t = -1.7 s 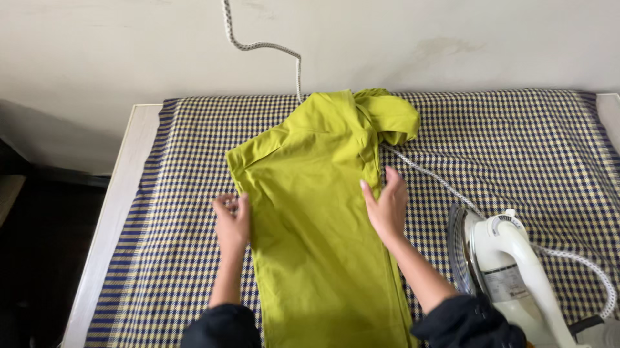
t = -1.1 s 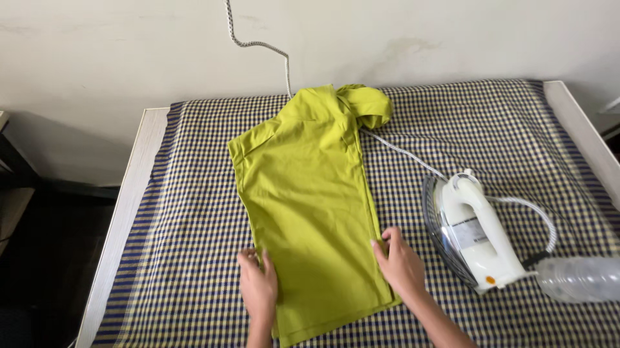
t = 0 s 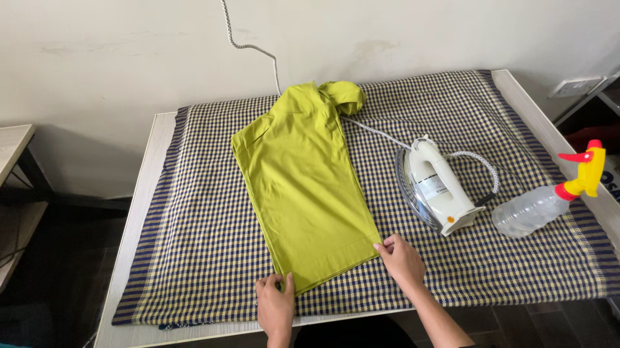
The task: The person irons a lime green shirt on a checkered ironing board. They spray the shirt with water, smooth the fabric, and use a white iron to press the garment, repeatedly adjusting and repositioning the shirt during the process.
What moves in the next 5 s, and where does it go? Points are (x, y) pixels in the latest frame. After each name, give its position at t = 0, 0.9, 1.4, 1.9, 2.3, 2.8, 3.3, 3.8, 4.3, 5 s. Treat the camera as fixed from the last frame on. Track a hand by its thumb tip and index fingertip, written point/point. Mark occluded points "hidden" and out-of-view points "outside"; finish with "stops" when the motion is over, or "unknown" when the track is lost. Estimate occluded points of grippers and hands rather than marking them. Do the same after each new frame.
clear spray bottle with yellow and red trigger: (544, 203) (544, 203) (544, 203) (544, 203) (533, 186) (529, 251) (411, 280) (380, 311) outside (407, 347)
left hand: (290, 276)/(280, 282) (300, 291)/(289, 266) (359, 279)/(341, 254) (535, 203)/(523, 167) (547, 196)/(532, 151) (556, 247)/(530, 183) (437, 280)/(383, 221) (390, 293)/(350, 266) (373, 330)/(330, 308) (418, 342)/(378, 306)
right hand: (377, 245)/(388, 248) (372, 262)/(375, 235) (393, 267)/(403, 241) (540, 182)/(585, 161) (535, 167)/(559, 145) (535, 201)/(535, 184) (391, 228)/(389, 224) (349, 247)/(353, 262) (314, 309)/(326, 308) (370, 296)/(383, 305)

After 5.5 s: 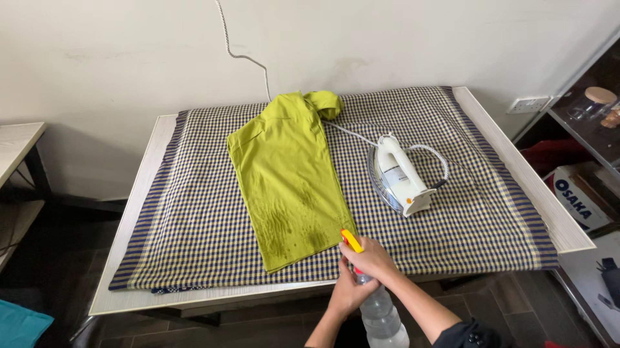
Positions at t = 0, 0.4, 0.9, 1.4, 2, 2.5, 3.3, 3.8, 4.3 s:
clear spray bottle with yellow and red trigger: (374, 298) (352, 249) (336, 220) (318, 219) (299, 191) (322, 193) (331, 222) (289, 201) (200, 185)
left hand: (379, 280)/(347, 255) (356, 229)/(327, 212) (335, 196)/(308, 191) (312, 196)/(288, 203) (295, 169)/(278, 166) (326, 171)/(310, 165) (328, 201)/(321, 206) (288, 179)/(251, 170) (200, 173)/(172, 163)
right hand: (342, 243)/(350, 255) (321, 196)/(328, 206) (300, 173)/(308, 186) (274, 189)/(284, 196) (263, 148)/(272, 156) (305, 142)/(311, 158) (287, 200)/(298, 206) (246, 173)/(253, 173) (173, 172)/(171, 160)

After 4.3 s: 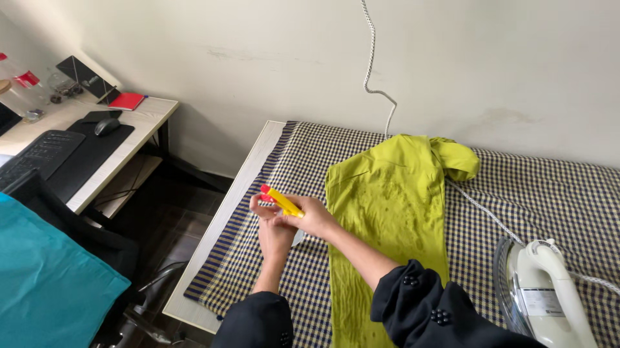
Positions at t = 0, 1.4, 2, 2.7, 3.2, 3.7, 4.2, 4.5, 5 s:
lime green garment: (387, 232) (375, 217) stops
white clothes iron: (544, 298) (544, 298) (535, 292) (489, 323) (414, 292) (432, 280) (431, 251) (431, 274) (425, 250)
clear spray bottle with yellow and red trigger: (294, 224) (280, 212) stops
left hand: (298, 213)/(273, 199) (333, 199)/(313, 184) (521, 277)/(517, 256) (400, 256)/(401, 242) (368, 243)/(363, 225) (364, 241)/(359, 222) (363, 242)/(358, 223) (355, 241)/(348, 221) (353, 240)/(347, 222)
right hand: (273, 220)/(275, 200) (422, 219)/(440, 195) (543, 252)/(572, 243) (481, 280)/(491, 272) (397, 256)/(421, 239) (424, 240)/(449, 230) (422, 216)/(448, 206) (421, 239)/(442, 229) (414, 217)/(434, 208)

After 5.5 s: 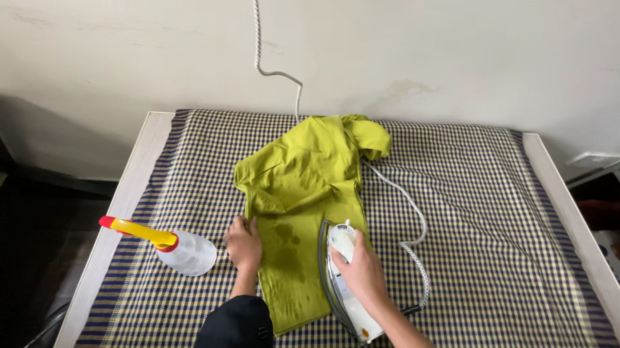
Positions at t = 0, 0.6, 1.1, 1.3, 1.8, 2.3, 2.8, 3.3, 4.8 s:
white clothes iron: (351, 282) (331, 282) (317, 268) (312, 298) (312, 245) (318, 271) (281, 242) (299, 281) (307, 289)
left hand: (255, 221)/(244, 221) (248, 218)/(246, 219) (249, 219)/(242, 217) (248, 218)/(244, 218) (245, 220)/(241, 218) (250, 216)/(244, 217) (270, 277)/(257, 282) (282, 313)/(275, 323) (273, 308)/(257, 317)
right hand: (333, 249)/(354, 232) (312, 254)/(335, 232) (297, 240)/(316, 216) (296, 288)/(313, 253) (287, 234)/(298, 214) (294, 257)/(309, 236) (253, 227)/(270, 210) (265, 275)/(279, 249) (278, 286)/(287, 256)

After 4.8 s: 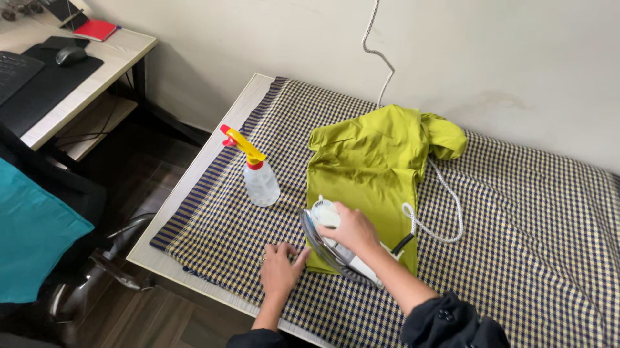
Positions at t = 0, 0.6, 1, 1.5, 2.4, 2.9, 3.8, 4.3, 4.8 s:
white clothes iron: (341, 242) (340, 281) (327, 268) (334, 253) (376, 236) (378, 257) (371, 267) (335, 229) (340, 246)
left hand: (307, 251)/(292, 254) (293, 250)/(290, 248) (289, 241)/(286, 242) (298, 245)/(293, 245) (308, 244)/(297, 238) (310, 243)/(298, 242) (312, 266)/(300, 254) (305, 256)/(298, 248) (307, 255)/(295, 252)
right hand: (318, 229)/(332, 211) (316, 263)/(333, 247) (306, 247)/(329, 235) (322, 226)/(347, 223) (362, 207)/(388, 206) (366, 228)/(392, 224) (352, 253)/(366, 228) (319, 210)/(338, 196) (323, 227)/(343, 211)

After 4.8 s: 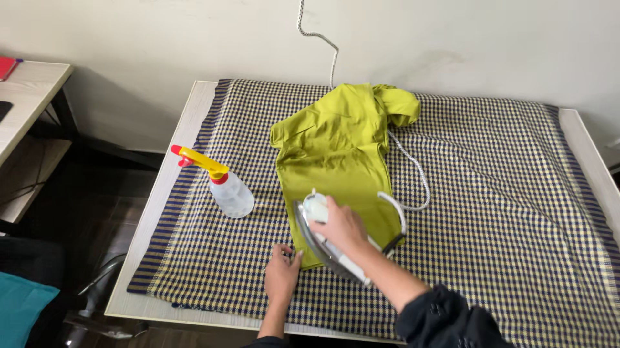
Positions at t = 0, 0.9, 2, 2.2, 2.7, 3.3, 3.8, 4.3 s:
lime green garment: (333, 168) (333, 168) (337, 192) (338, 199) (350, 237) (345, 230) (341, 216) (341, 216)
white clothes iron: (331, 237) (425, 243) (462, 244) stops
left hand: (301, 254)/(288, 254) (304, 251)/(287, 246) (301, 278)/(292, 267) (300, 298)/(289, 283) outside/(296, 340) (296, 268)/(281, 260) (310, 240)/(310, 220) (461, 237)/(453, 218)
right hand: (310, 223)/(326, 201) (408, 218)/(429, 207) (396, 273)/(400, 270) (402, 290)/(407, 280) outside/(423, 339) (400, 279)/(411, 271) (413, 260)/(418, 244) (455, 223)/(472, 204)

